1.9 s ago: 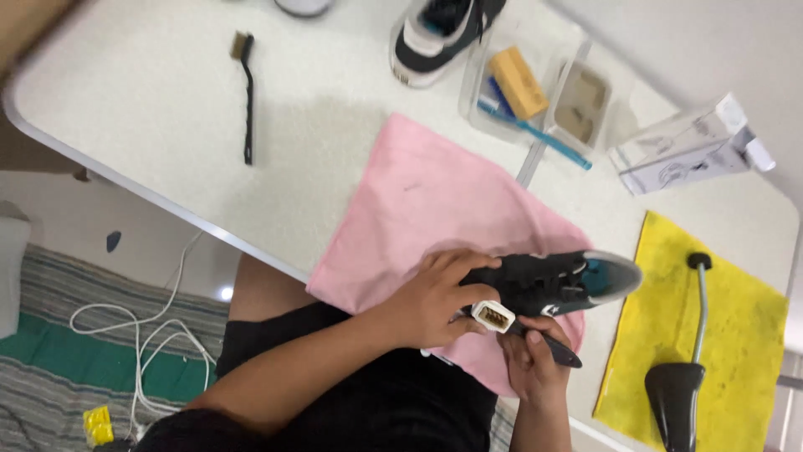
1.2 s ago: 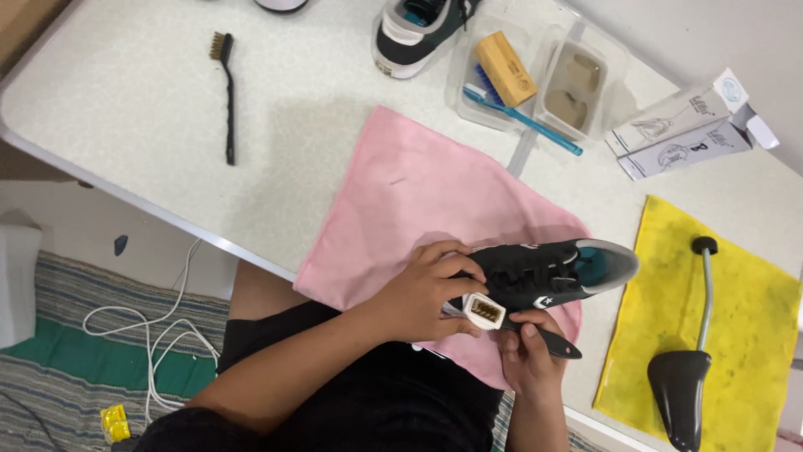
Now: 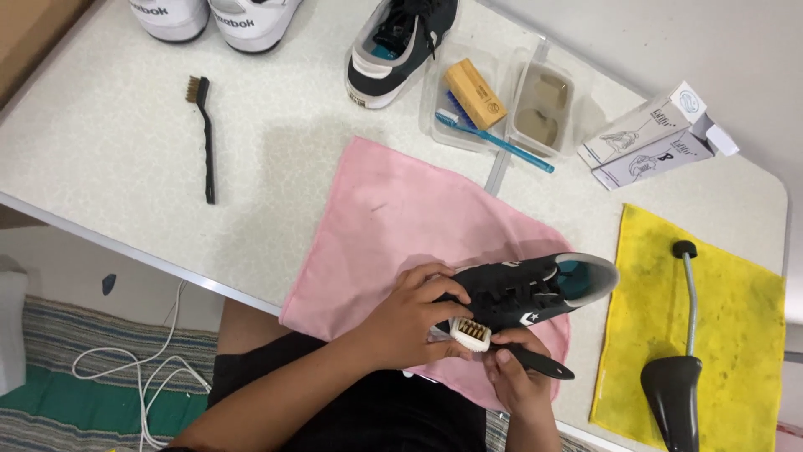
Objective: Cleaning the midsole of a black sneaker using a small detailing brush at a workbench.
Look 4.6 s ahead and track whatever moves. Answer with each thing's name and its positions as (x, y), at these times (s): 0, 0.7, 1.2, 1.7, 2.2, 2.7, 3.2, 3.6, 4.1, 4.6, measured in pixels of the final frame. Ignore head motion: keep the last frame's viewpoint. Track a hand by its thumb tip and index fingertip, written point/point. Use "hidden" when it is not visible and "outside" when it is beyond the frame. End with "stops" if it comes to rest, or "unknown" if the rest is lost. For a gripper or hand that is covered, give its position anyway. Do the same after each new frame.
white-headed detailing brush with black handle: (502, 348) (504, 344) (524, 340) (519, 345) (559, 364) (519, 351) (561, 358) (538, 354) (542, 350) (572, 357)
left hand: (468, 358)/(470, 318) (468, 349)/(468, 317) (461, 323)/(471, 318) (452, 311)/(453, 316) (462, 346)/(468, 281) (461, 347)/(466, 275) stops
right hand: (501, 353)/(495, 341) (505, 349)/(498, 339) (537, 342)/(525, 337) (529, 351)/(516, 338) (566, 365)/(558, 359) (523, 349)/(514, 342) (574, 355)/(563, 350) (549, 351)/(534, 344) (552, 347)/(541, 347) (583, 352)/(571, 349)

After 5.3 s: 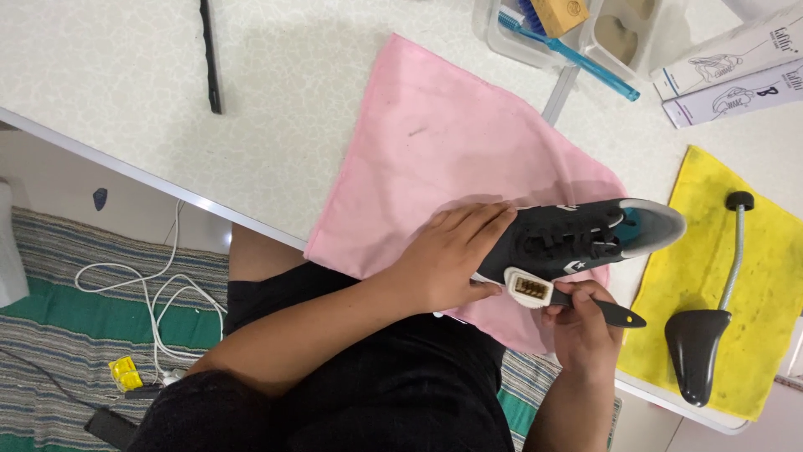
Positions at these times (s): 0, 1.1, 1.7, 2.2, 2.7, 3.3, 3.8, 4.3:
white-headed detailing brush with black handle: (566, 300) (581, 309) (557, 299) (551, 296) (545, 295) (560, 285) (553, 280) (551, 279)
right hand: (579, 296)/(563, 291) (592, 310)/(581, 299) (567, 296)/(550, 287) (562, 293)/(542, 282) (552, 296)/(539, 282) (571, 288)/(562, 273) (562, 281)/(553, 267) (558, 280)/(550, 265)

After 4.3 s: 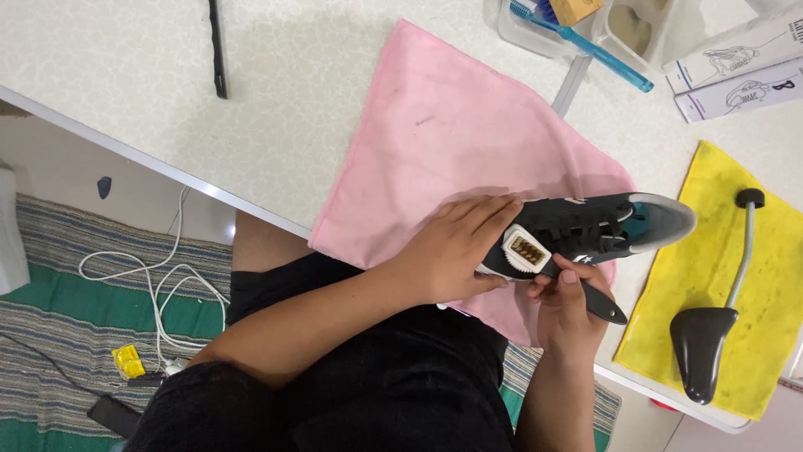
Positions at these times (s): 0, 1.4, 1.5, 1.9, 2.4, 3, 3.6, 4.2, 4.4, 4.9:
white-headed detailing brush with black handle: (558, 272) (557, 270) (558, 271) (561, 275) (556, 278) (552, 280) (552, 280) (534, 272) (530, 257) (498, 251)
left hand: (502, 283)/(521, 203) (501, 281)/(520, 203) (503, 282)/(522, 204) (506, 273)/(529, 220) (510, 281)/(528, 236) (507, 286)/(512, 244) (505, 288)/(510, 248) (511, 284)/(522, 230) (515, 252)/(528, 209) (513, 214)/(538, 203)
right hand: (566, 274)/(557, 259) (567, 276)/(560, 258) (570, 278)/(561, 259) (572, 286)/(563, 264) (568, 286)/(558, 265) (562, 285)/(552, 267) (564, 284)/(553, 267) (562, 295)/(549, 279) (559, 300)/(540, 276) (558, 290)/(539, 272)

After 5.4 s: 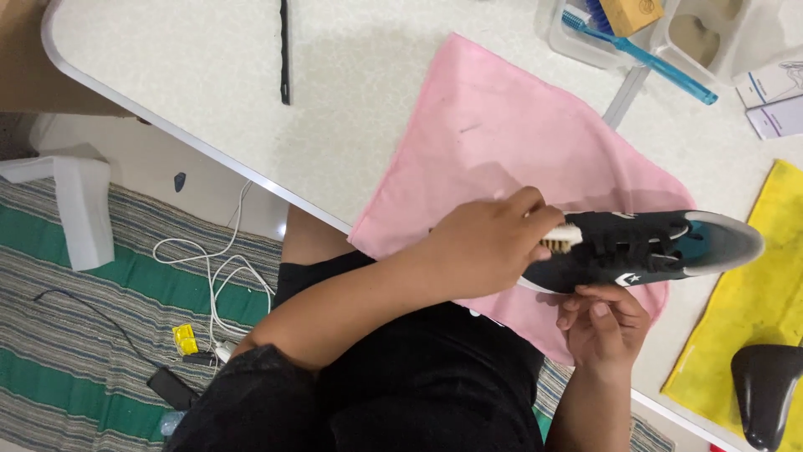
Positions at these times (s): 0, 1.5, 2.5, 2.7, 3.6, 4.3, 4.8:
white-headed detailing brush with black handle: (512, 239) (492, 215) (493, 223) (500, 232) (489, 230) (501, 256) (521, 274)
left hand: (544, 254)/(553, 222) (514, 241)/(525, 242) (522, 240)/(534, 243) (510, 237)/(525, 259) (504, 235)/(524, 243) (524, 259)/(529, 272) (549, 281)/(573, 274)

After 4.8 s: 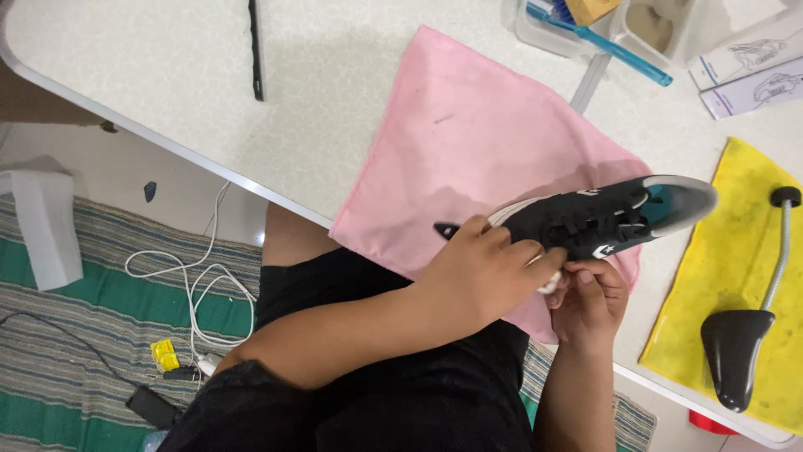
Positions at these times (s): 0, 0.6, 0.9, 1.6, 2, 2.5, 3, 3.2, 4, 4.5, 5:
white-headed detailing brush with black handle: (502, 257) (547, 281) (565, 307) (621, 304) (619, 299) (598, 295) (567, 283) (564, 282) (618, 308) (611, 294) (581, 279)
left hand: (529, 262)/(551, 253) (576, 307)/(571, 245) (549, 266)/(562, 261) (513, 289)/(524, 192) (502, 286)/(519, 198) (504, 284)/(521, 197) (511, 272)/(520, 196) (511, 272)/(520, 196) (514, 235)/(519, 196) (509, 284)/(521, 195) (513, 283)/(523, 193)
right hand: (582, 275)/(570, 266) (524, 311)/(527, 277) (551, 303)/(543, 298) (611, 300)/(620, 304) (605, 297)/(615, 295) (581, 290)/(591, 289) (550, 274)/(564, 279) (547, 270)/(563, 280) (608, 300)/(616, 303) (597, 288)/(604, 288) (566, 273)/(576, 279)

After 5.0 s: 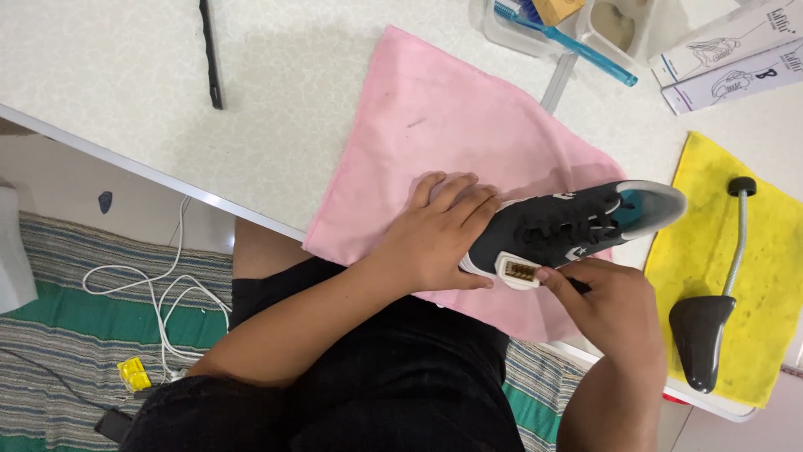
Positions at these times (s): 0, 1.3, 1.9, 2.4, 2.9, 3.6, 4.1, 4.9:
white-headed detailing brush with black handle: (557, 279) (548, 287) (519, 274) (561, 244) (512, 281) (520, 281) (537, 293) (528, 311)
left hand: (492, 287)/(498, 198) (479, 286)/(508, 245) (490, 287)/(493, 196) (485, 286)/(482, 202) (495, 281)/(474, 190) (493, 290)/(478, 197) (486, 284)/(479, 203) (493, 281)/(477, 204)
right hand: (543, 274)/(552, 279) (540, 297)/(552, 277) (510, 280)/(522, 264) (550, 250)/(560, 236) (507, 289)/(512, 276) (516, 288)/(523, 273) (534, 297)/(540, 286) (525, 310)/(532, 303)

